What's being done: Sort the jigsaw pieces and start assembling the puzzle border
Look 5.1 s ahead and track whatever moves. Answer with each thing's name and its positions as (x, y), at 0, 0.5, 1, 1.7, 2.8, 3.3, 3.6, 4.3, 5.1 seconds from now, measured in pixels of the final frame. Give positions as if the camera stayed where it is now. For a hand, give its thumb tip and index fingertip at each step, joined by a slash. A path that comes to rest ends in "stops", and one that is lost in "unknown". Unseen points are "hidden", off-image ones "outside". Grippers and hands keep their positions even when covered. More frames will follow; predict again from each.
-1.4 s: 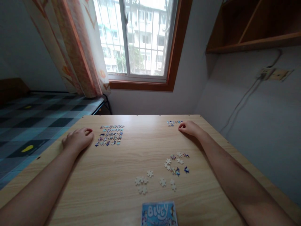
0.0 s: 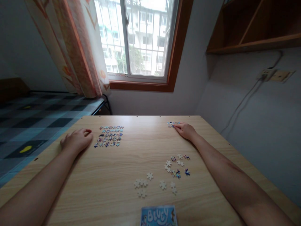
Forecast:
purple patterned jigsaw piece: (174, 159) (174, 159) (174, 159) (174, 159) (174, 159) (172, 159) (174, 137) (179, 127) (179, 133)
right hand: (176, 128)/(173, 126) (175, 127)/(173, 126) (175, 128)/(172, 127) (178, 127)/(176, 127) (178, 124)/(175, 123) (173, 158)/(175, 151) (175, 138)/(176, 136) (181, 127)/(179, 127) (181, 134)/(180, 134)

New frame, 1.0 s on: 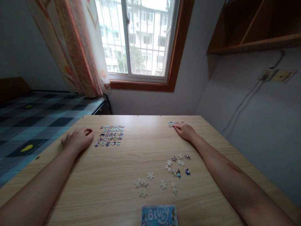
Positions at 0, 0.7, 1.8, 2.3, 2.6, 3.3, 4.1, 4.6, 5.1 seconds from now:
purple patterned jigsaw piece: (174, 159) (174, 159) (174, 159) (172, 158) (174, 137) (179, 127) (179, 133) (178, 144) (178, 144)
reddish patterned jigsaw piece: (187, 157) (187, 157) (187, 157) (187, 157) (187, 157) (187, 157) (187, 157) (187, 157) (191, 147)
right hand: (175, 128)/(173, 126) (178, 127)/(177, 127) (178, 124)/(176, 123) (173, 158)/(175, 151) (175, 137)/(177, 135) (181, 127)/(180, 127) (181, 134)/(180, 133) (193, 155)/(186, 151) (191, 148)/(187, 145)

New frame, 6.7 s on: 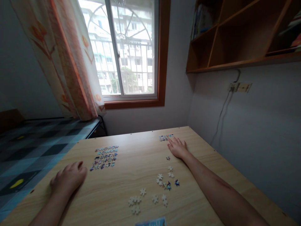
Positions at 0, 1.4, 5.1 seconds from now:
white-backed jigsaw piece: (171, 168) (171, 168) (178, 143)
right hand: (168, 144)/(169, 139) (168, 149)/(169, 138) (181, 143)/(178, 144)

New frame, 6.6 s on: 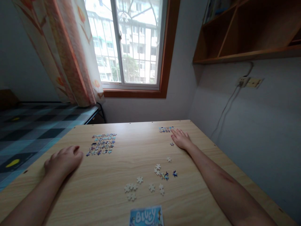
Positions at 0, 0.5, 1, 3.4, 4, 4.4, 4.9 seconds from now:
purple patterned jigsaw piece: (172, 144) (173, 144) (177, 136) (173, 130) stops
right hand: (172, 135)/(172, 130) (173, 143)/(172, 130) (183, 135)/(179, 136) (175, 134)/(175, 130) (175, 134)/(175, 130) (176, 134)/(175, 130) (169, 148)/(169, 147)

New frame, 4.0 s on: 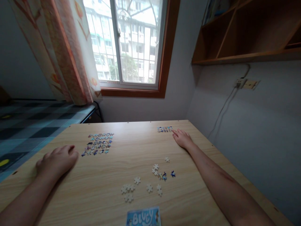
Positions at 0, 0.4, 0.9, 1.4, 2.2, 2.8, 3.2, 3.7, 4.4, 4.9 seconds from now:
white-backed jigsaw piece: (167, 159) (167, 159) (167, 159) (167, 158) (167, 139) (166, 138) (175, 134) stops
right hand: (174, 134)/(173, 130) (174, 134)/(173, 130) (167, 149)/(167, 148) (170, 162)/(168, 158) (168, 138)/(167, 139) (170, 139)/(166, 139) (178, 136)/(175, 134) (177, 135)/(174, 133) (178, 134)/(175, 133) (161, 161)/(158, 159)

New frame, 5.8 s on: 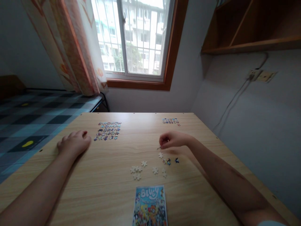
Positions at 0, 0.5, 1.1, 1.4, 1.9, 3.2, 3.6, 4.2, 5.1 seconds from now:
white-backed jigsaw piece: (159, 148) (178, 129) (177, 130) (177, 128) (177, 126) stops
right hand: (162, 148)/(162, 147) (180, 130)/(179, 130) (182, 125)/(179, 127) (179, 128)/(176, 129) (179, 126)/(177, 124) (181, 126)/(179, 124) (179, 127)/(175, 125) (183, 126)/(179, 122) (174, 129)/(172, 130)

